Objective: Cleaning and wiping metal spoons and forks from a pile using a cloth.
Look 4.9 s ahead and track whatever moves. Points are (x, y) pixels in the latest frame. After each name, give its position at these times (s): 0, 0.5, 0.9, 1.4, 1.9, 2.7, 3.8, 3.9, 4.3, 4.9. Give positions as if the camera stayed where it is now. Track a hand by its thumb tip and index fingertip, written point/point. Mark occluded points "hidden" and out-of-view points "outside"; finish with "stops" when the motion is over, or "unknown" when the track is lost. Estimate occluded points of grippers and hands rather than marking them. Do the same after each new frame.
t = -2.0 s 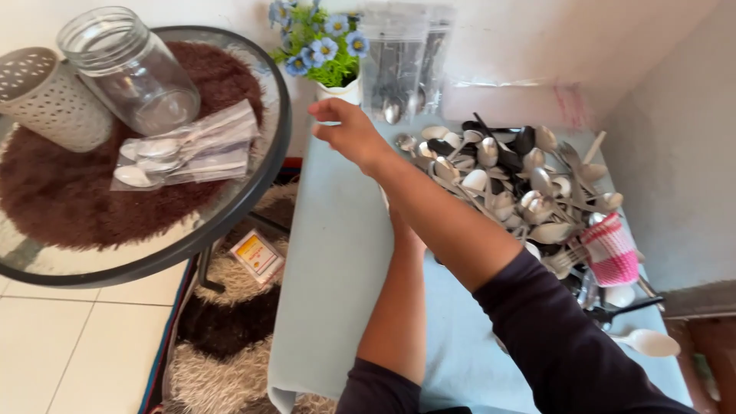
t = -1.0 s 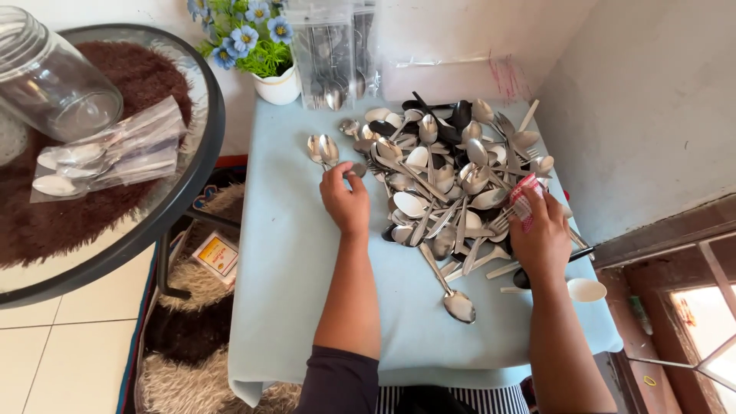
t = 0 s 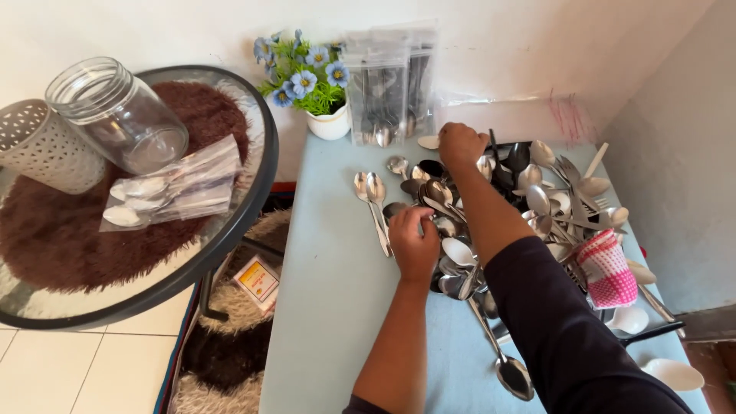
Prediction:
pair of metal spoons: (375, 207) (375, 207) (375, 207) (363, 200) (333, 250) (451, 228) (531, 182) (521, 188) (528, 188) (536, 183)
clear plastic zip bag: (489, 120) (433, 203) (453, 250) (459, 209) (468, 229) (461, 287) (457, 278) (458, 280) (450, 278) (449, 280)
left hand: (423, 215)/(433, 213) (403, 207)/(444, 207) (449, 224)/(449, 205) (456, 226)/(452, 207) (452, 218)/(454, 207) (433, 210)/(432, 214) (443, 216)/(435, 207) (443, 217)/(436, 210) (435, 213)/(436, 210) (435, 213)/(432, 212)
right hand: (445, 135)/(445, 137) (442, 267)/(434, 262) (452, 341)/(452, 347) (361, 218)/(376, 205) (360, 241)/(362, 240) (481, 235)/(476, 223) (546, 160)/(544, 157) (531, 165)/(531, 163) stops

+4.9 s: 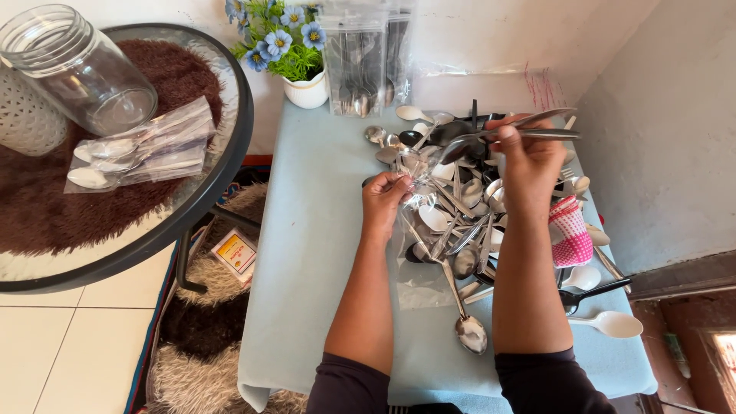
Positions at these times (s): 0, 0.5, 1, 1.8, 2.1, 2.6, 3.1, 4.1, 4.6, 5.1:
pair of metal spoons: (495, 133) (463, 150) (447, 161) (444, 151) (441, 159) (436, 162) (427, 182) (419, 196) (429, 187) (412, 183)
clear plastic zip bag: (421, 244) (419, 251) (420, 266) (421, 254) (421, 256) (420, 257) (422, 257) (421, 246) (424, 217) (419, 214)
left hand: (408, 179)/(406, 178) (416, 181)/(415, 183) (430, 189)/(429, 190) (414, 183)/(414, 183) (415, 183)/(414, 184) (418, 182)/(417, 185) (421, 187)/(420, 188) (415, 177)/(411, 181) (424, 161)/(428, 165) (405, 156)/(407, 163)
right hand: (494, 127)/(495, 128) (468, 140)/(469, 137) (444, 149)/(444, 142) (478, 134)/(480, 130) (465, 138)/(469, 131) (466, 138)/(468, 133) (438, 165)/(438, 160) (433, 188)/(433, 181) (460, 159)/(463, 160) (420, 181)/(416, 147)

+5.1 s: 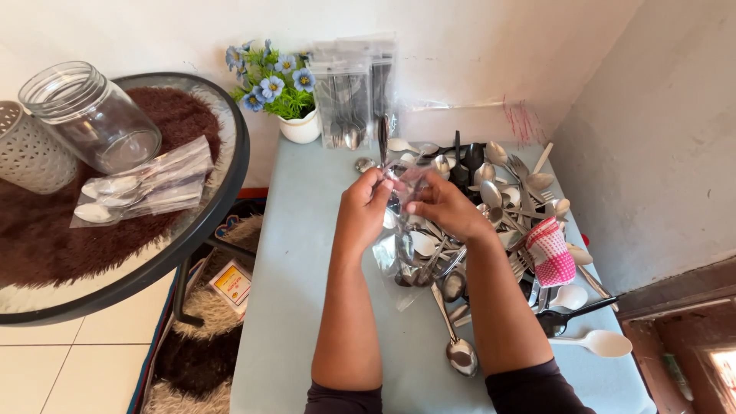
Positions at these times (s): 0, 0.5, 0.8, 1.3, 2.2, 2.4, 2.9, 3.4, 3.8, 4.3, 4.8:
pair of metal spoons: (397, 207) (398, 220) (401, 226) (401, 220) (406, 221) (404, 220) (399, 222) (398, 223) (399, 224) (398, 232) (398, 224)
clear plastic zip bag: (405, 236) (403, 226) (403, 225) (403, 217) (411, 205) (409, 205) (406, 204) (406, 202) (402, 209) (402, 222) (400, 219)
left hand: (388, 182)/(391, 189) (382, 184)/(392, 182) (384, 184)/(398, 181) (387, 181)/(403, 174) (400, 193)/(397, 161) (396, 200)/(398, 189) (386, 182)/(388, 180) (379, 184)/(386, 183) (390, 200)/(391, 189) (399, 206)/(400, 196) (392, 209)/(389, 210)
right hand: (406, 205)/(401, 174) (411, 200)/(409, 197) (414, 199)/(410, 193) (424, 195)/(411, 189) (421, 200)/(418, 194) (421, 196)/(420, 190) (415, 187)/(414, 180) (432, 173)/(440, 173) (418, 195)/(418, 186) (407, 204)/(405, 189) (389, 201)/(389, 185)

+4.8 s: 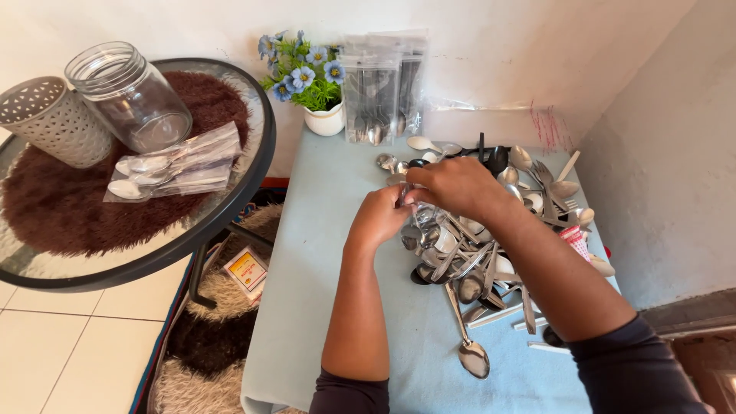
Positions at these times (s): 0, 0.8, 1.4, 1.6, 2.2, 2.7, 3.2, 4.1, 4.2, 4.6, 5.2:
pink and white checkered cloth: (575, 241) (575, 241) (575, 241) (575, 241) (548, 238) (558, 247) (531, 185) (513, 196) (515, 194) (510, 187) (516, 188)
pair of metal spoons: (420, 223) (318, 193) (140, 198) (152, 197) stops
clear plastic zip bag: (422, 219) (326, 187) (150, 195) (165, 195) stops
large metal spoon: hidden hidden hidden hidden hidden hidden (433, 201) (462, 181) (471, 188) (480, 189) (485, 209)
left hand: (412, 208)/(409, 209) (376, 203)/(372, 202) (337, 191)/(332, 189) (354, 202)/(347, 200) (371, 197)/(370, 195) (490, 266)/(491, 240) (440, 237)/(439, 224) (440, 222)/(444, 212) (445, 224)/(451, 209) (455, 226)/(461, 208) (462, 232)/(475, 216)
right hand: (410, 200)/(411, 185) (371, 130)/(372, 142) (210, 151)/(221, 157) (274, 158)/(286, 147) (555, 270)/(569, 249) (552, 264)/(556, 232) (517, 184)/(530, 186) (501, 193)/(517, 189) (511, 191)/(527, 190) (551, 191)/(518, 166) (501, 189)/(513, 179)

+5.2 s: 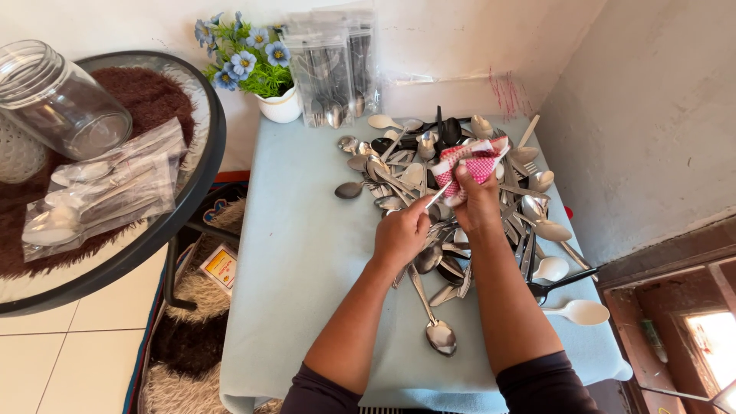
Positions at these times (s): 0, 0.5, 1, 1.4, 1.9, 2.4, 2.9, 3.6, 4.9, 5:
pink and white checkered cloth: (469, 166) (468, 165) (485, 163) (486, 166) (487, 163) (478, 166) (483, 165) (438, 176) (477, 165) (467, 171)
large metal spoon: (444, 189) (443, 185) (448, 191) (450, 193) (450, 194) (447, 193) (447, 194) (434, 162) (428, 171) (436, 180)
left hand: (422, 215)/(434, 197) (420, 214)/(431, 198) (427, 218)/(437, 203) (429, 221)/(438, 207) (425, 221)/(435, 208) (425, 220)/(434, 207) (425, 220)/(433, 209) (417, 206)/(420, 206) stops
right hand: (458, 167)/(469, 155) (486, 161)/(473, 151) (465, 166)/(483, 157) (466, 164)/(487, 151) (467, 163)/(487, 152) (466, 163)/(486, 153) (467, 162)/(487, 153) (416, 185)/(425, 172) (500, 156)/(481, 150) (486, 158)/(464, 153)

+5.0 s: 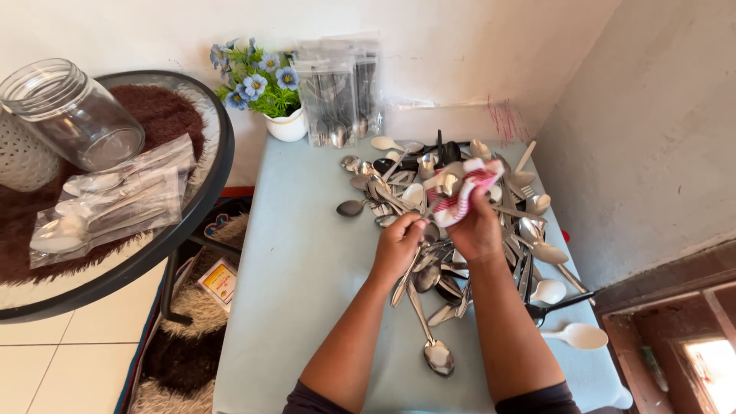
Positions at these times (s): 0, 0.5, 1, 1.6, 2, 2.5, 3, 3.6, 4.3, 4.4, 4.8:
pink and white checkered cloth: (467, 191) (476, 190) (470, 190) (467, 188) (441, 192) (485, 190) (477, 189) (479, 190) (456, 194) (461, 195) (472, 194)
large metal spoon: (437, 199) (446, 205) (438, 209) (433, 207) (442, 184) (451, 209) (448, 206) (449, 207) (434, 199) (430, 204) (436, 207)
left hand: (419, 224)/(426, 222) (415, 229)/(427, 217) (410, 226)/(418, 217) (409, 222)/(410, 222) (416, 224)/(416, 228) (418, 234)/(418, 235) (416, 230)/(416, 232) (419, 230)/(419, 232) (404, 224)/(407, 220) stops
right hand: (485, 179)/(464, 173) (473, 185)/(475, 181) (468, 192)/(470, 180) (463, 190)/(465, 182) (427, 203)/(435, 189) (490, 179)/(487, 173) (478, 185)/(477, 178) (480, 184)/(476, 179) (438, 195)/(451, 183) (441, 195)/(454, 183) (447, 193)/(461, 183)

